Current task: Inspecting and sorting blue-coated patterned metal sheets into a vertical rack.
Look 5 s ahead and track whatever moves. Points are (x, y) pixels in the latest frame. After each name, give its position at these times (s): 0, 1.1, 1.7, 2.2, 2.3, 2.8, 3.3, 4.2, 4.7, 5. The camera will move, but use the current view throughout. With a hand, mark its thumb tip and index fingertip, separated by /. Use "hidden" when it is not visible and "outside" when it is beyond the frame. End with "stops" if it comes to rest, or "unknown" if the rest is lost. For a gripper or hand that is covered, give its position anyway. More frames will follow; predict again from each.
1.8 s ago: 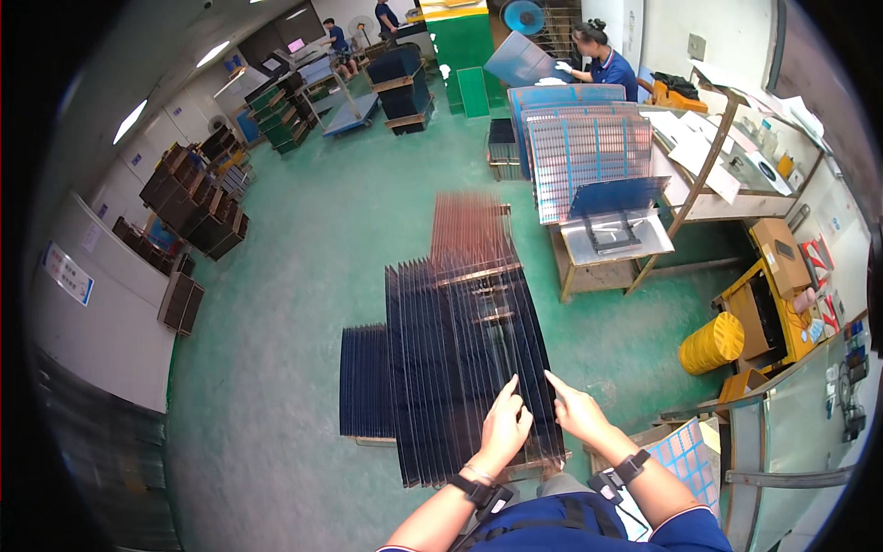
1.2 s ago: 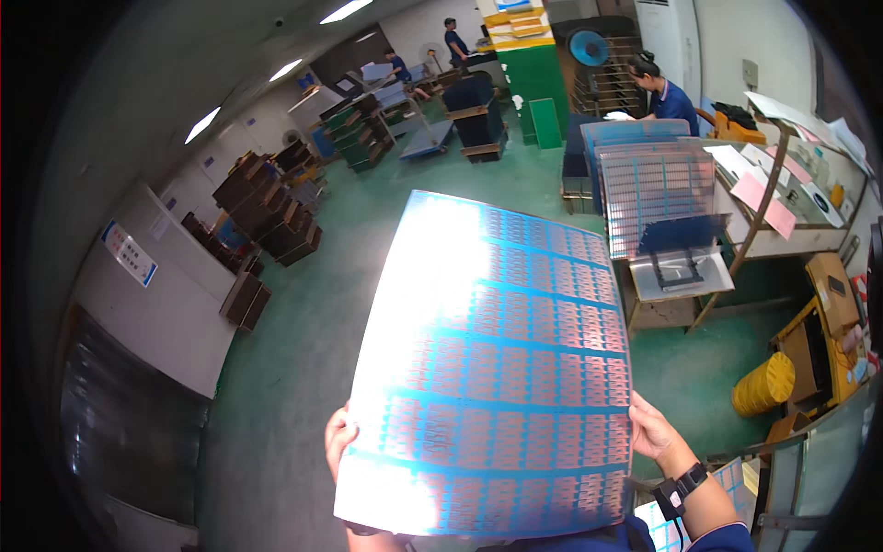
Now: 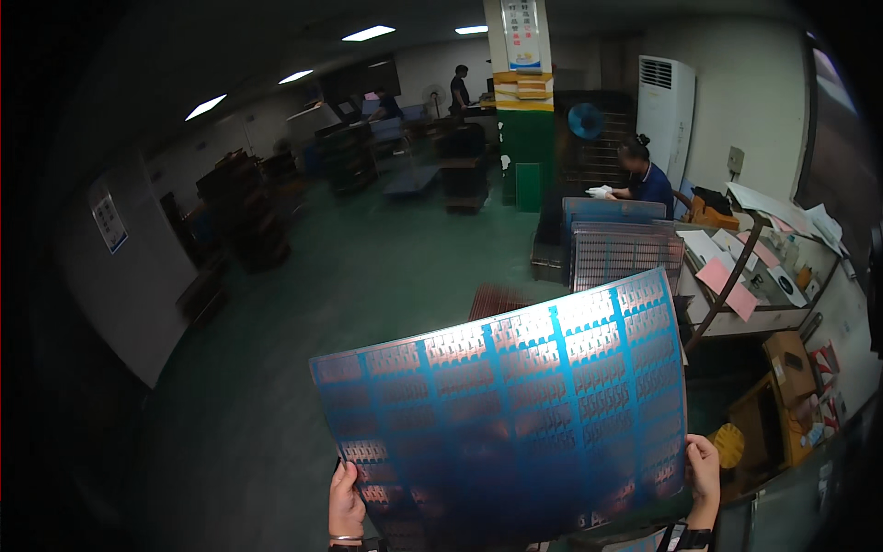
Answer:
blue-coated patterned copper sheet: (513, 417) (520, 438) (509, 361) (525, 375) (528, 376) (526, 374) (555, 386) (554, 425) (539, 431) (535, 452)
left hand: (347, 461)/(355, 455) (357, 424)/(387, 413) (413, 445)/(420, 428) (403, 451)/(412, 438) (404, 453)/(412, 440) (401, 452)/(407, 440) (424, 423)/(433, 412) (524, 480)/(523, 466) (520, 484)/(513, 468) (518, 487)/(513, 477)
right hand: (691, 444)/(683, 439) (680, 434)/(671, 440) (638, 457)/(632, 438) (640, 480)/(636, 460) (635, 485)/(636, 464) (632, 494)/(632, 475) (669, 488)/(665, 485) (573, 513)/(579, 485) (546, 487)/(557, 448) (534, 503)/(536, 471)

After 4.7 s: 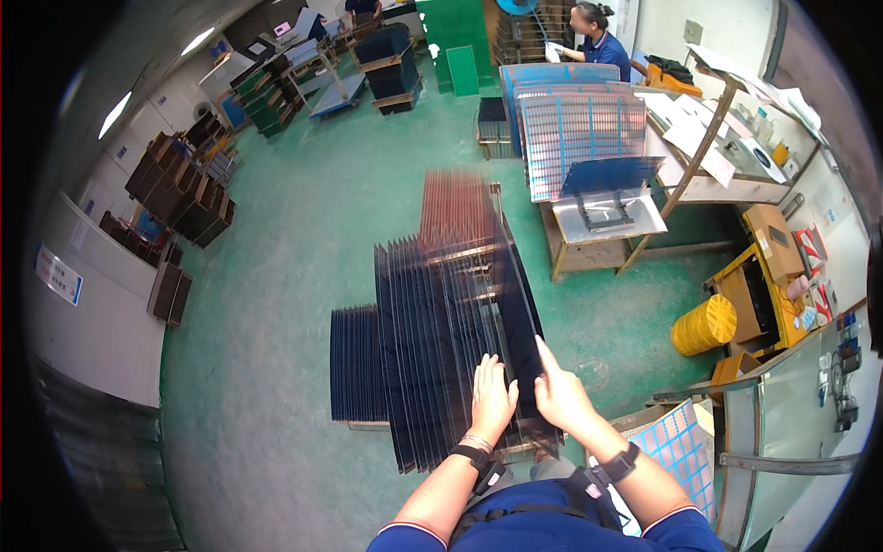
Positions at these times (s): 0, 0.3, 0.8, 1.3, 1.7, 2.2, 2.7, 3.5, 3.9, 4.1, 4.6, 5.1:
blue-coated patterned copper sheet: (519, 320) (520, 344) hidden hidden hidden hidden hidden hidden hidden hidden hidden hidden
blue-coated patterned copper sheet: hidden hidden (431, 344) (413, 309) (437, 248) (483, 281) (477, 317) (528, 385) (512, 352) (484, 363) (468, 246) (487, 272)
left hand: (513, 382)/(502, 365) (512, 386)/(503, 375) (371, 391)/(369, 361) (304, 405)/(315, 386) (336, 404)/(361, 365) (344, 390)/(348, 375) (314, 406)/(314, 395) (299, 396)/(293, 388) (296, 367)/(317, 344) (299, 378)/(319, 349) (406, 383)/(403, 355) (369, 382)/(366, 365)
right hand: (540, 384)/(543, 338) (532, 402)/(526, 366) (557, 395)/(553, 362) (575, 347)/(562, 328) (570, 347)/(561, 322) (695, 297)/(689, 274) (678, 325)/(672, 307) (698, 302)/(693, 284) (703, 298)/(682, 273) (685, 306)/(656, 296) (603, 359)/(594, 323) (682, 328)/(657, 310)

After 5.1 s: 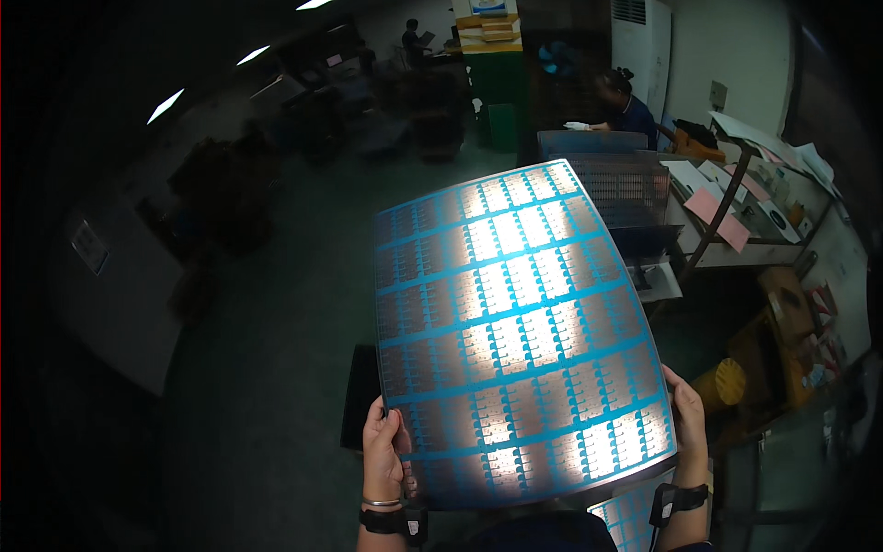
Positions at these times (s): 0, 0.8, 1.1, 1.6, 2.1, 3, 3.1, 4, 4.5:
blue-coated patterned copper sheet: (513, 324) (514, 335) (524, 331) (514, 266) (529, 316) (655, 256) (655, 257) (543, 374) (548, 372)
left hand: (396, 409)/(393, 394) (379, 411)/(384, 398) (345, 417)/(375, 390) (397, 414)/(408, 400) (356, 422)/(358, 420) (480, 389)/(498, 394) (486, 393)/(506, 399) (517, 433)/(517, 418) (518, 435)/(518, 419)
right hand: (682, 384)/(662, 368) (637, 409)/(624, 389) (648, 401)/(635, 377) (612, 401)/(603, 372) (683, 393)/(686, 366) (644, 451)/(666, 419) (665, 444)/(682, 414) (571, 452)/(577, 416) (576, 442)/(579, 399)

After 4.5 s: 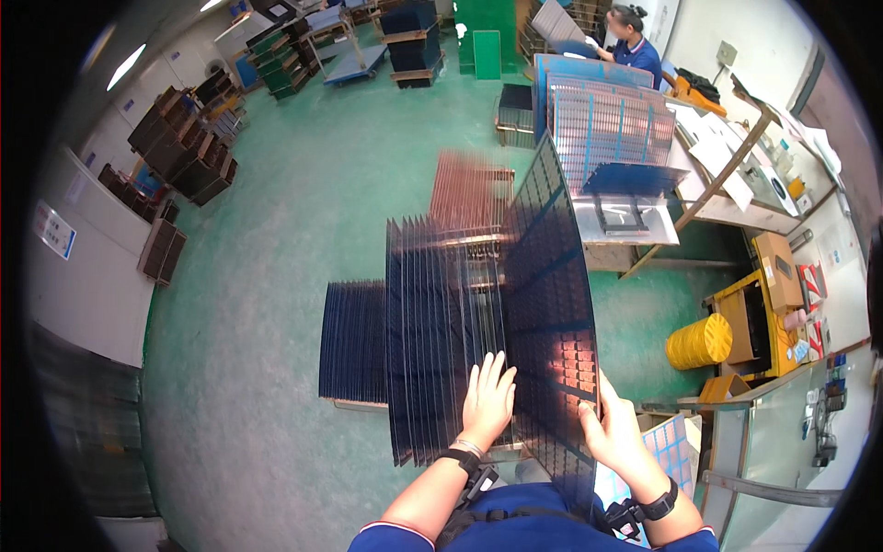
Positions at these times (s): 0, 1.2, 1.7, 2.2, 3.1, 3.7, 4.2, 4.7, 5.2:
blue-coated patterned copper sheet: (552, 320) (522, 332) hidden hidden hidden hidden hidden hidden hidden
blue-coated patterned copper sheet: hidden hidden (475, 308) (425, 292) (687, 301) (715, 354) (672, 355) (673, 383) (672, 460)
left hand: (512, 387)/(512, 368) (509, 390)/(499, 383) (429, 383)/(430, 360) (319, 515)/(277, 476) (503, 442)/(518, 434) (499, 454)/(505, 426) (498, 459)/(504, 429) (525, 485)/(533, 473) (562, 490)/(573, 470)
right hand: (585, 405)/(590, 355) (519, 399)/(519, 371) (519, 398)/(519, 370) (580, 329)/(548, 314) (714, 430)/(713, 408) (726, 452)/(724, 432) (701, 444)/(697, 427) (670, 479)/(674, 463) (642, 534)/(648, 519)

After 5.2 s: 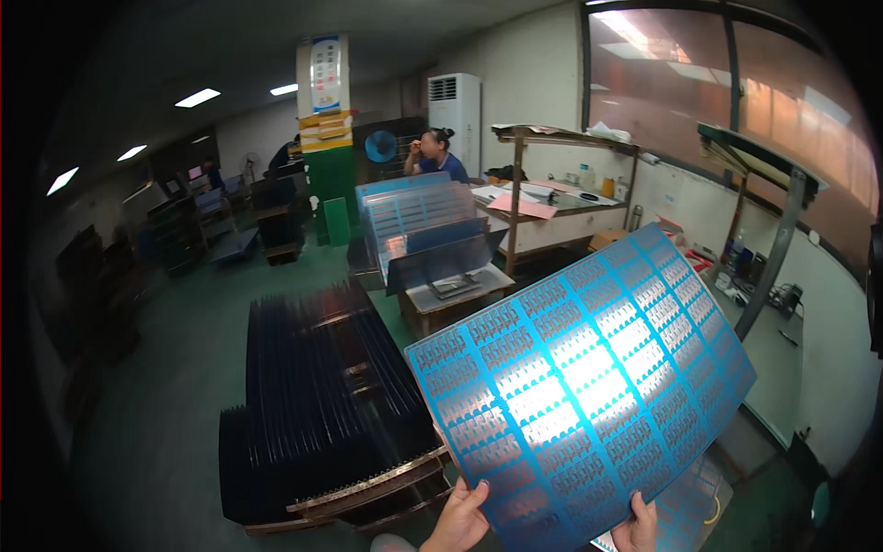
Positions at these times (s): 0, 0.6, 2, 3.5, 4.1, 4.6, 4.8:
blue-coated patterned copper sheet: (586, 384) (631, 463) (621, 484) (605, 416) (616, 430) (612, 427) (607, 422)
left hand: (483, 483)/(483, 460) (466, 481)/(472, 471) (469, 470)/(472, 462) (542, 528)/(547, 502) (509, 520)/(504, 496) (495, 510)/(497, 501) (478, 496)/(483, 510)
right hand: (648, 487)/(642, 473) (762, 532)/(759, 512) (778, 487)/(776, 483) (645, 541)/(644, 524) outside/(666, 535) outside/(655, 537) outside/(643, 541)

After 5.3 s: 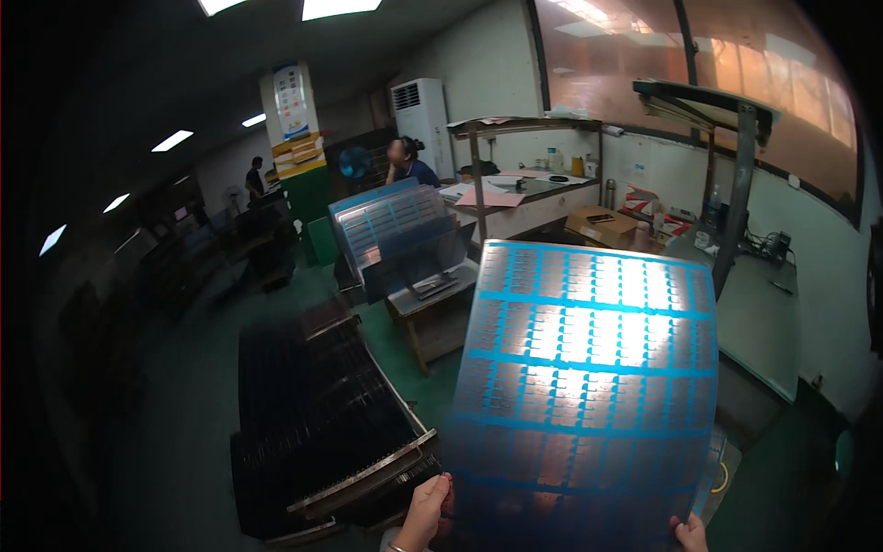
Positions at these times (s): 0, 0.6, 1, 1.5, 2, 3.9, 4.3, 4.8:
blue-coated patterned copper sheet: (586, 386) (613, 311) (577, 219) (350, 285) (335, 328) (342, 366) hidden hidden
blue-coated patterned copper sheet: hidden hidden hidden hidden hidden hidden (333, 366) (356, 263)
left hand: (441, 474)/(447, 492) (249, 507)/(265, 496) (189, 360)/(214, 358) (350, 403)/(346, 395) (343, 406)/(341, 397) (344, 409)/(342, 403) (349, 409)/(347, 403) (337, 397)/(334, 389)
right hand: (678, 526)/(673, 512) (718, 450)/(716, 431) (766, 325)/(766, 305) (415, 268)/(418, 242) (360, 310)/(357, 295) (340, 384)/(350, 381) (345, 381)/(355, 375) (441, 194)/(446, 208)

